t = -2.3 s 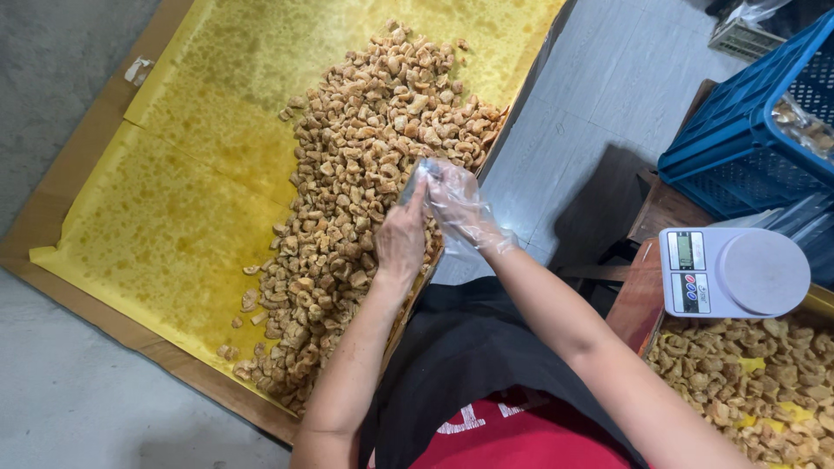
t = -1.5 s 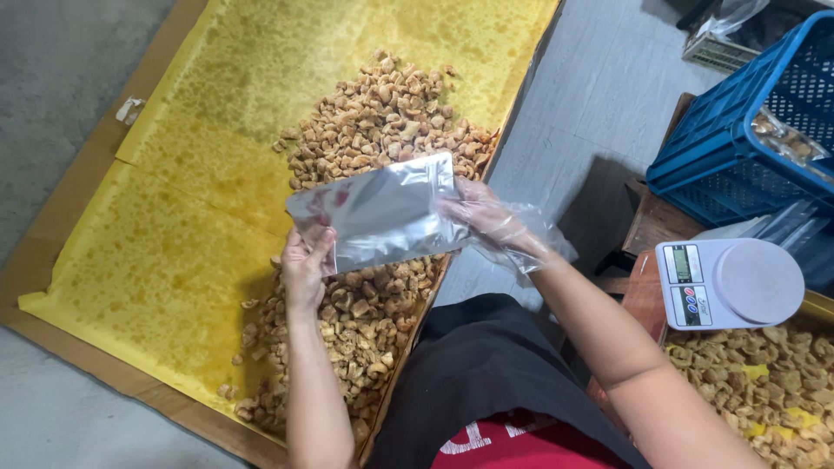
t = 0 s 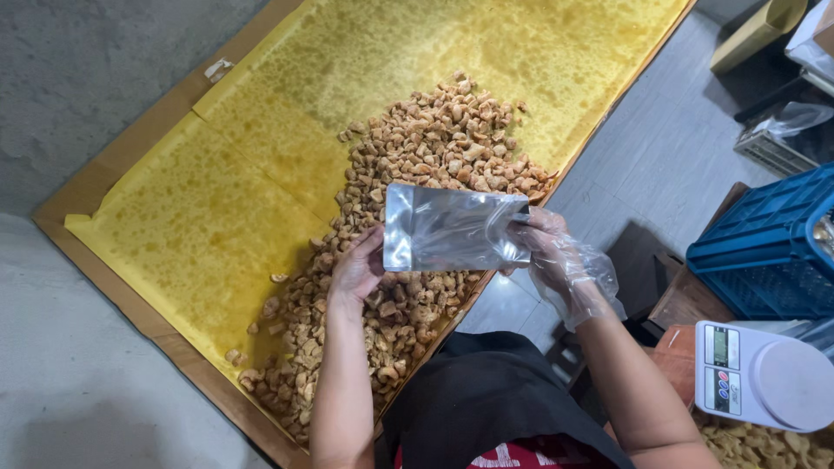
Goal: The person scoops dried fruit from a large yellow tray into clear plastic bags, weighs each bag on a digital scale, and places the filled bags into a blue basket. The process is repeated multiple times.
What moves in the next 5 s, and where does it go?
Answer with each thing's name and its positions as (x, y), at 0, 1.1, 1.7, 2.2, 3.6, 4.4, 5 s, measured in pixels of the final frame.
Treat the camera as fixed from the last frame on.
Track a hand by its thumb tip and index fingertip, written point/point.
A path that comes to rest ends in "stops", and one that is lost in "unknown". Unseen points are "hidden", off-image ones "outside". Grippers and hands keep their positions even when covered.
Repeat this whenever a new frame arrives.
clear and silver zip pouch: (456, 229) (460, 229) (435, 186) (360, 141) (429, 150) (466, 141) (411, 139)
handful of dried fruit: hidden hidden hidden (415, 125) (464, 124) (487, 103) hidden
left hand: (379, 234)/(383, 228) (376, 225)/(385, 223) (423, 208)/(432, 188) (341, 162)/(337, 126) (423, 158)/(415, 137) (471, 151)/(443, 118) (407, 147)/(393, 121)
right hand: (515, 231)/(501, 223) (538, 215)/(517, 214) (444, 209)/(426, 192) (392, 128)/(390, 111) (489, 75)/(452, 93) (499, 79)/(501, 74) (466, 171)/(472, 188)

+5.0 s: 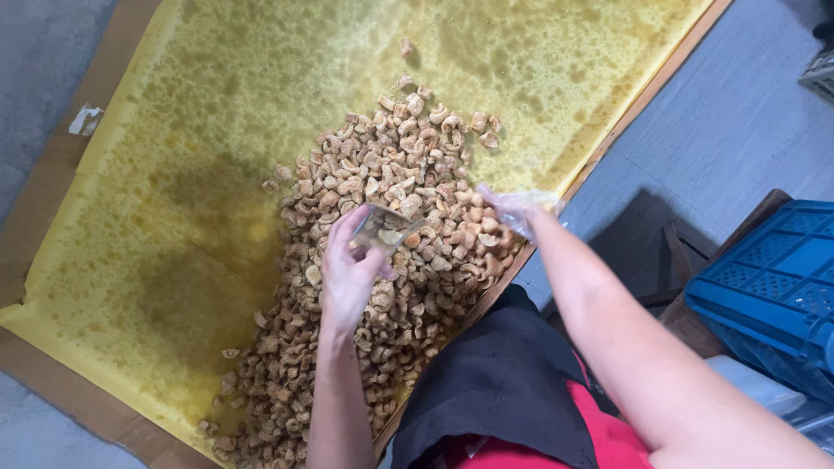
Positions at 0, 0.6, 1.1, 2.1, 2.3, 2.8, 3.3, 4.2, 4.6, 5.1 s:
clear and silver zip pouch: (384, 232) (390, 272) (462, 227) (395, 242) (393, 239) (415, 235) (447, 240) (430, 237) (419, 216) (425, 230)
handful of dried fruit: (480, 215) (455, 203) (460, 236) hidden hidden hidden hidden hidden hidden hidden
handful of dried fruit: hidden hidden hidden (430, 181) (443, 207) (476, 205) (452, 252) hidden hidden hidden
left hand: (377, 252)/(362, 205) (386, 300)/(368, 246) (471, 251)/(440, 199) (380, 263)/(375, 218) (381, 265)/(376, 216) (408, 266)/(397, 216) (447, 269)/(428, 214) (409, 262)/(412, 217) (404, 250)/(403, 208) (410, 253)/(413, 199)
right hand: (479, 190)/(490, 199) (474, 169)/(441, 183) (508, 203)/(477, 183) (420, 185)/(427, 154) (436, 219)/(442, 194) (468, 184)/(474, 175) (483, 215)/(487, 222) (536, 83)/(548, 70) (453, 172)/(455, 161) (474, 178)/(482, 162)

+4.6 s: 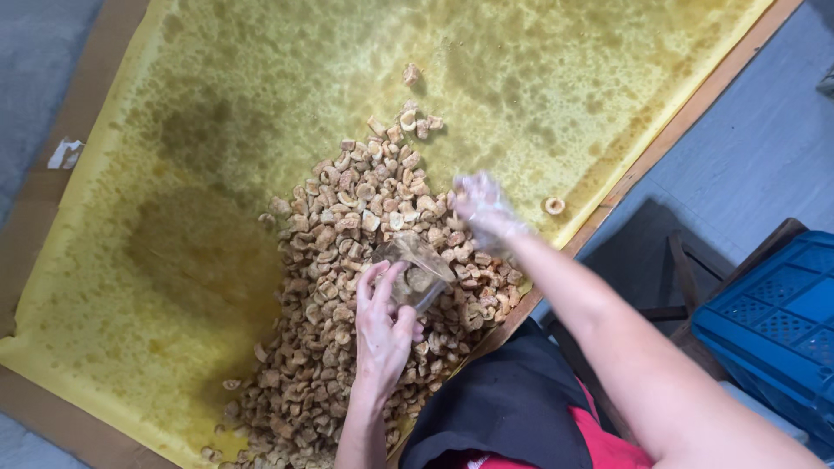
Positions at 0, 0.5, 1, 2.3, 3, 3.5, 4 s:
clear and silver zip pouch: (417, 271) (423, 294) (429, 306) (412, 336) outside outside outside
left hand: (402, 312)/(399, 264) (407, 321)/(407, 264) (426, 335)/(425, 279) (388, 356)/(394, 302) outside outside outside
right hand: (454, 206)/(456, 192) (474, 221)/(482, 203) (438, 314)/(446, 304) (558, 353)/(578, 340) outside outside outside

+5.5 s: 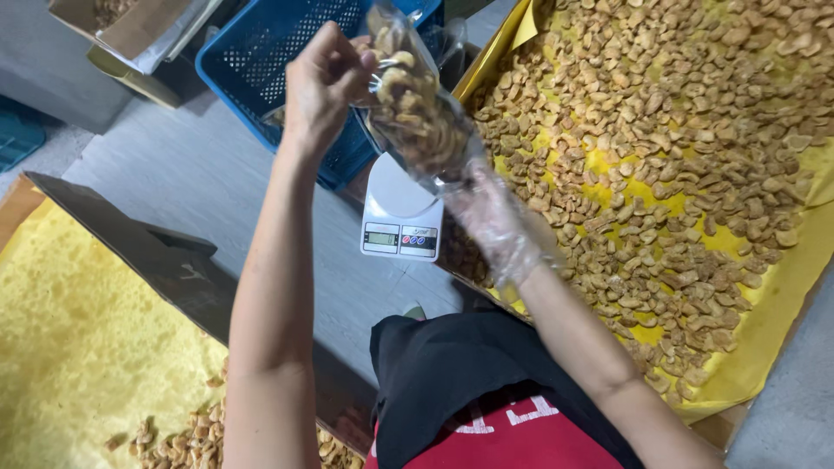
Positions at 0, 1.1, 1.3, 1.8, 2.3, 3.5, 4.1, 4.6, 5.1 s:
clear and silver zip pouch: (414, 107) (413, 53) (404, 57) (414, 134) (416, 139) (367, 178) (369, 188) (365, 184) (245, 274)
left hand: (374, 64)/(361, 70) (429, 90)/outside (422, 96)/(310, 4) (368, 107)/(362, 100) (386, 113)/(397, 105) (338, 131)/(344, 121) (335, 151)/(340, 138) (324, 137)/(335, 139) (212, 256)/(213, 251)
right hand: (470, 176)/(457, 165) (476, 141)/(455, 113) (474, 148)/(443, 127) (477, 175)/(459, 149) (472, 180)/(451, 163) (445, 201)/(428, 199) (440, 207)/(422, 205) (436, 213)/(419, 212) (373, 235)/(369, 246)

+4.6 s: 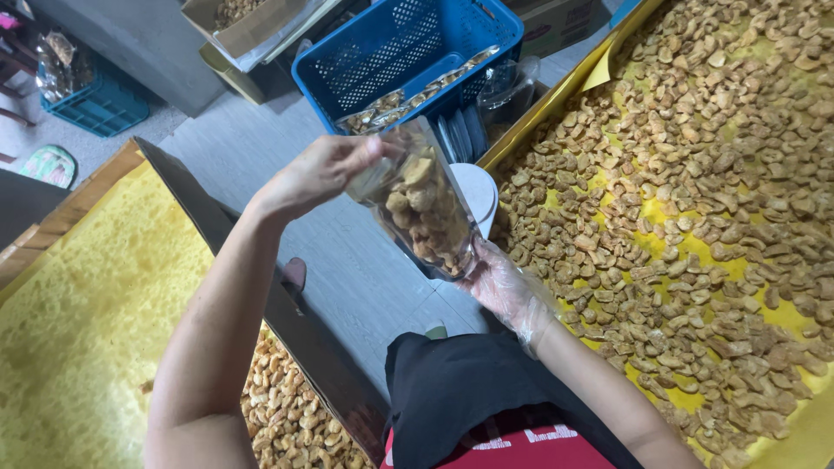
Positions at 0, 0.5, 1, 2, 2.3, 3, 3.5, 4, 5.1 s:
clear and silver zip pouch: (417, 202) (258, 274) (166, 396) (114, 416) (79, 438) (138, 407) (160, 385) (253, 298) (334, 237)
left hand: (390, 154)/(398, 157) (266, 245)/(267, 241) (218, 395)/(216, 399) (223, 421)/(192, 410) (228, 423)/(195, 414) (220, 405)/(219, 411) (246, 355)/(249, 366) (291, 271)/(296, 265) (336, 221)/(356, 224)
right hand: (479, 241)/(461, 237) (412, 250)/(405, 260) (311, 298)/(305, 297) (191, 359)/(179, 357) (176, 416)/(149, 420) (210, 394)/(198, 390) (247, 335)/(251, 337) (312, 251)/(311, 255) (375, 188)/(371, 194)

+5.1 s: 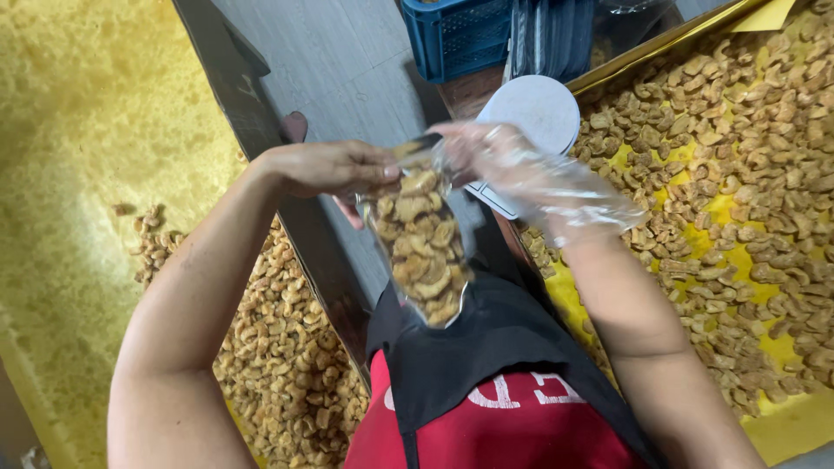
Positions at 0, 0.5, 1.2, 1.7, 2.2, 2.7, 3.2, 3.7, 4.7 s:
clear and silver zip pouch: (417, 234) outside outside outside outside outside hidden hidden hidden
clear and silver zip pouch: hidden hidden hidden hidden (517, 91) (471, 108) (280, 230) (273, 360) (239, 386)
left hand: (391, 169)/(405, 168) outside outside (513, 110)/(507, 108) (517, 84)/(518, 91) (453, 145)/(454, 149) (321, 288)/(315, 283) (309, 368)/(309, 366) (265, 398)/(257, 389)
right hand: (455, 145)/(441, 142) (607, 92)/(592, 90) (594, 173)/(586, 178) (582, 128)/(569, 139) (615, 136)/(604, 135) (486, 124)/(472, 120) (309, 301)/(298, 274) (288, 391)/(289, 374) (264, 398)/(270, 396)

